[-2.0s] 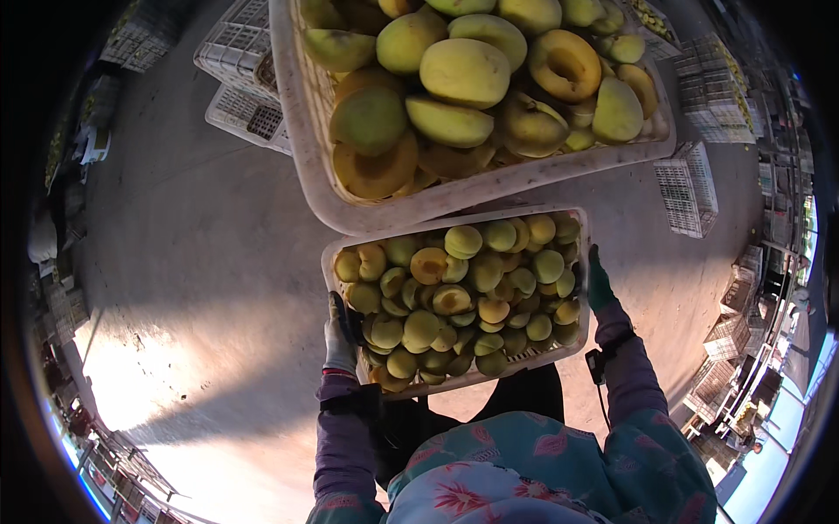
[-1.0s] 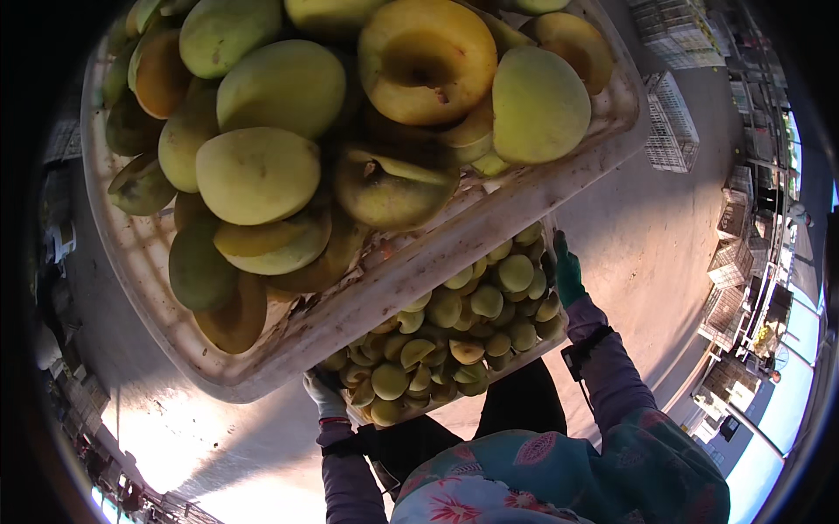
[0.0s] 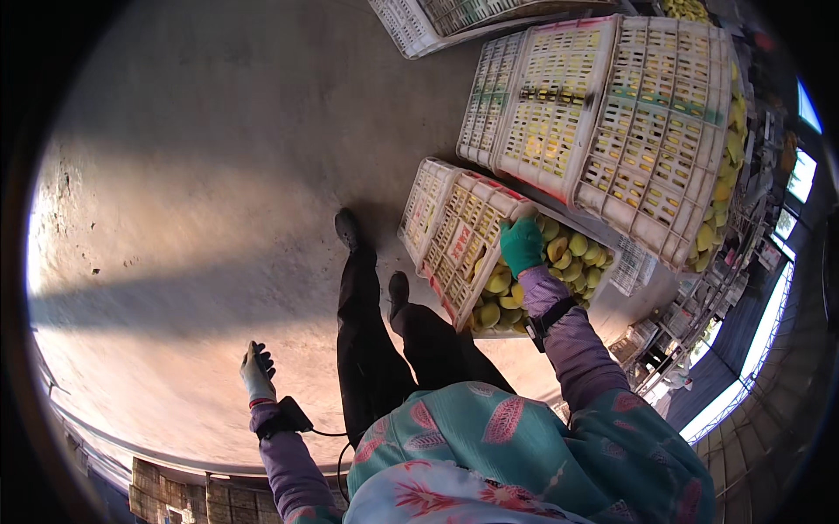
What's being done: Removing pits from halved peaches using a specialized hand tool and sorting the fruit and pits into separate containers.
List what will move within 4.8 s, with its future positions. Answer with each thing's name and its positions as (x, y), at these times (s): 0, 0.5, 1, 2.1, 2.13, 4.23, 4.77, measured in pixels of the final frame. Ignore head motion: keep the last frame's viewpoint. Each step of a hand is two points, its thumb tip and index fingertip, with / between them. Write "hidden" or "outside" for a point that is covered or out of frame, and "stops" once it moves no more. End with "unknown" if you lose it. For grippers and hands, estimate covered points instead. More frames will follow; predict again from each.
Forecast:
white crate full of peach halves: (524, 265) (531, 249) (546, 242) (546, 242) (546, 242) hidden hidden
white slotted plastic crate: (485, 12) (485, 12) (485, 12) outside outside hidden outside
left hand: (252, 340)/(262, 343) (222, 317)/(237, 321) (129, 176)/(145, 191) unknown
right hand: (498, 216)/(520, 208) (483, 226)/(509, 214) (481, 148)/(477, 158) (583, 6)/(590, 19) (597, 12)/(606, 27) outside outside

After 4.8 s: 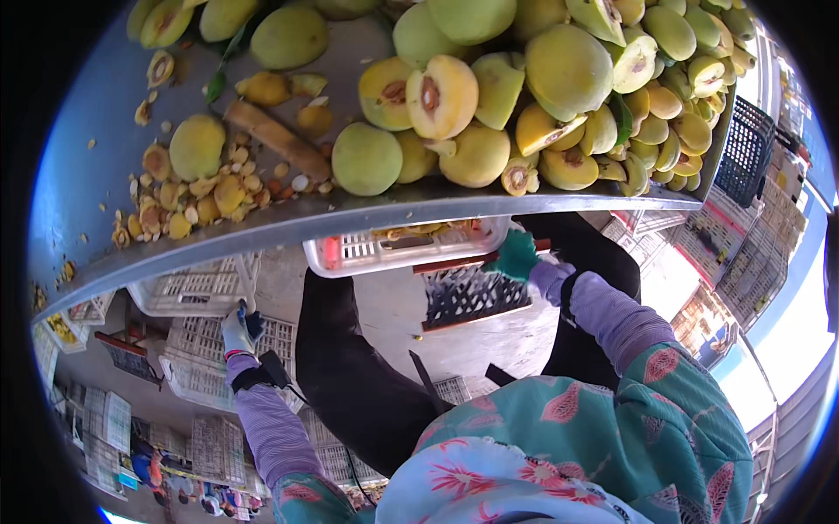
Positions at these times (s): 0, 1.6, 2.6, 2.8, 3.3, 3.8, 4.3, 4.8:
white slotted plastic crate: (197, 282) (198, 341) stops
wooden-handled pitting tool: (275, 138) (705, 112) (447, 251) (373, 264) (360, 248) (377, 344) (393, 282) (360, 292)
yellow-green peach half: hidden hidden (309, 180) (310, 234) (328, 204) (305, 238) (223, 300) (223, 300)
left hand: (240, 296)/(249, 305) (173, 180)/(144, 141) (322, 153)/(301, 100) (320, 217)/(304, 181) (281, 192)/(302, 161) (248, 225)/(281, 181) (254, 277)/(247, 272) (201, 145)/(169, 135)
right hand: (482, 267)/(492, 237) (686, 58)/(687, 59) (422, 218)/(427, 192) (350, 247)/(375, 218) (338, 242)/(362, 229) (335, 289)/(334, 323) (369, 247)/(370, 260) (328, 260)/(331, 262)

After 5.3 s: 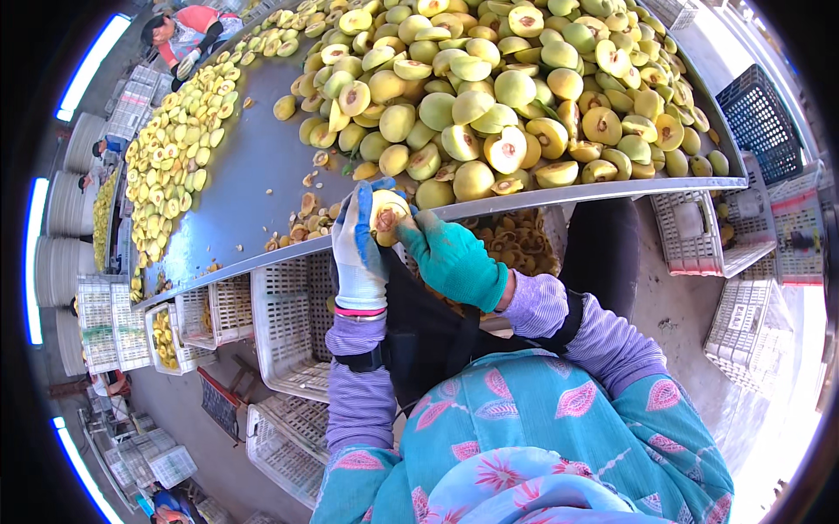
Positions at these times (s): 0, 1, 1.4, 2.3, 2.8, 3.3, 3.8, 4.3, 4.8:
wooden-handled pitting tool: (412, 228) (477, 287) (423, 220) (427, 281) (448, 278) (428, 211) (421, 227) (423, 229) (432, 291)
yellow-green peach half: (387, 216) hidden hidden (321, 260) stops
yellow-green peach half: (431, 194) (431, 194) (383, 193) (407, 227) hidden hidden hidden hidden hidden
yellow-green peach half: (393, 160) (393, 160) (393, 160) (393, 160) (388, 156) (406, 192) (410, 209) (414, 210) (402, 230)
left hand: (385, 196)/(380, 181) (315, 230)/(316, 224) (383, 182)/(381, 167) (384, 197)/(407, 203) (390, 172)/(386, 140) (392, 178)/(396, 167) (405, 194)/(398, 185) (411, 199)/(401, 183) (390, 199)/(408, 207)
right hand: (404, 224)/(422, 227) (458, 241)/(449, 267) (418, 221)/(428, 223) (411, 239)/(402, 272) (435, 244)/(433, 269) (419, 224)/(423, 204) (418, 240)/(409, 221) (420, 229)/(417, 228) (409, 235)/(411, 279)

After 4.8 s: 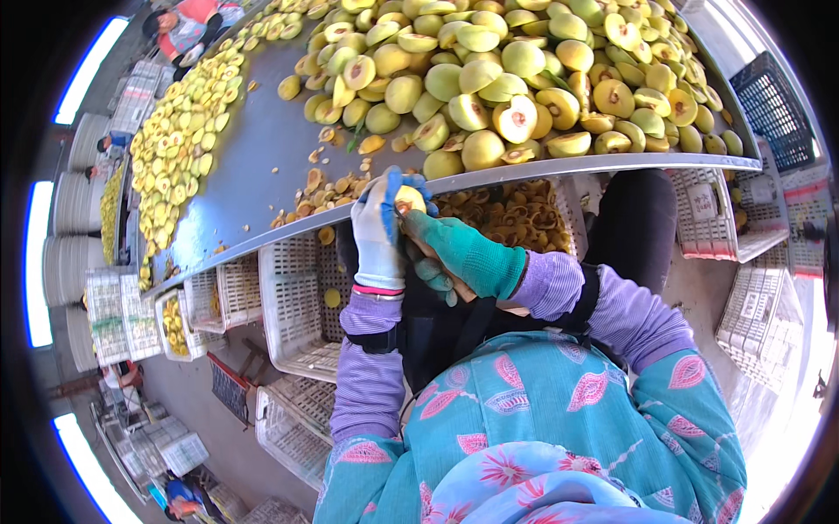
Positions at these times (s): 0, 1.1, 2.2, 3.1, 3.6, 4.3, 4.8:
wooden-handled pitting tool: (439, 262) (477, 252) (435, 197) (433, 247) (442, 262) (493, 243) (425, 189)
yellow-green peach half: (430, 132) (430, 132) (407, 184) (419, 197) (424, 201) hidden hidden
yellow-green peach half: (443, 165) (443, 165) (443, 165) (443, 165) (443, 165) (397, 153) (402, 180)
left hand: (395, 169)/(414, 177) (411, 133)/(381, 144) (392, 167)/(402, 157) (400, 171)/(422, 167) (403, 169)/(430, 176) (401, 143)/(397, 129) (396, 166)/(389, 148)
right hand: (415, 204)/(417, 250) (460, 220)/(462, 248) (427, 208)/(429, 195) (426, 202)/(418, 247) (427, 204)/(421, 245) (471, 202)/(470, 232) (414, 192)/(426, 190)

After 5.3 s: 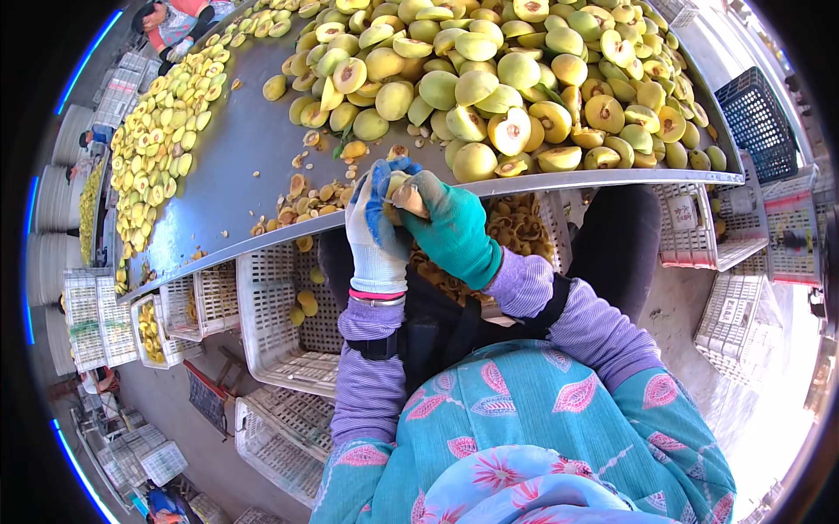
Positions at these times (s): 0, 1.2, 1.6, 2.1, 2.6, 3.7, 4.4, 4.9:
wooden-handled pitting tool: (410, 200) (425, 279) (666, 88) (575, 75) (517, 65) (457, 189) (459, 210) (452, 205)
yellow-green peach half: (396, 196) (323, 240) hidden hidden hidden hidden hidden hidden
yellow-green peach half: hidden hidden hidden hidden (362, 108) (424, 185) (428, 200) (432, 195)
left hand: (397, 174)/(399, 163) (310, 211)/(327, 211) (495, 102)/(480, 60) (454, 116)/(464, 81) (363, 98)/(381, 96) (392, 176)/(402, 154) (441, 200)/(421, 164) (442, 182)/(435, 157)
right hand: (394, 205)/(410, 184) (409, 225)/(417, 271) (650, 81)/(658, 91) (569, 70)/(573, 79) (506, 72)/(513, 74) (451, 199)/(470, 197) (456, 214)/(471, 210) (453, 212)/(454, 200)

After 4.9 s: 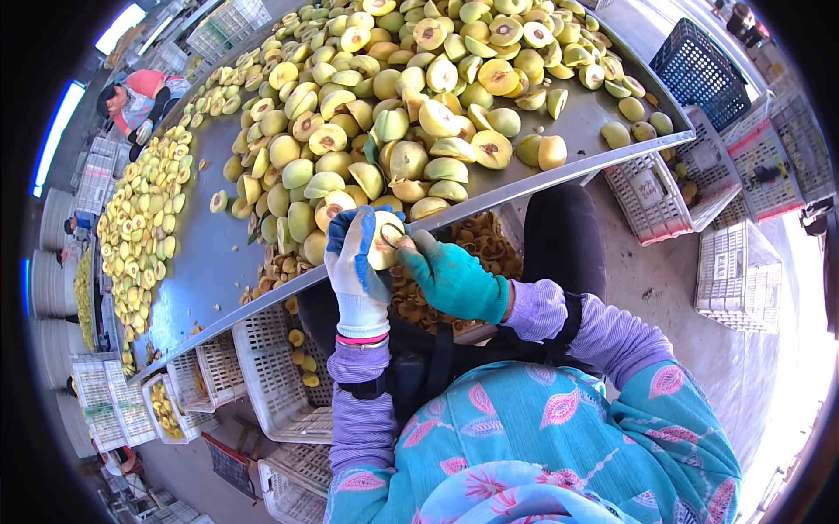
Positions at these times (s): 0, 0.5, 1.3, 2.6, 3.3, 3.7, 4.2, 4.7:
wooden-handled pitting tool: (405, 244) (403, 241) (401, 238) hidden hidden hidden hidden (450, 288)
yellow-green peach half: (383, 240) (382, 236) (382, 231) (397, 245) (425, 264) (424, 260) (422, 267) (437, 256)
left hand: (389, 226)/(378, 205) (394, 225)/(396, 218) (396, 217)/(378, 199) (387, 222)/(390, 224) (422, 252)/(430, 254) (423, 246)/(421, 249) (416, 245)/(421, 251) (411, 232)/(443, 232)
right hand: (405, 251)/(407, 238) (393, 248)/(383, 251) (398, 238)/(403, 226) (385, 264)/(365, 287) (409, 255)/(403, 285) (412, 253)/(410, 282) (411, 266)/(419, 293) (426, 262)/(430, 285)

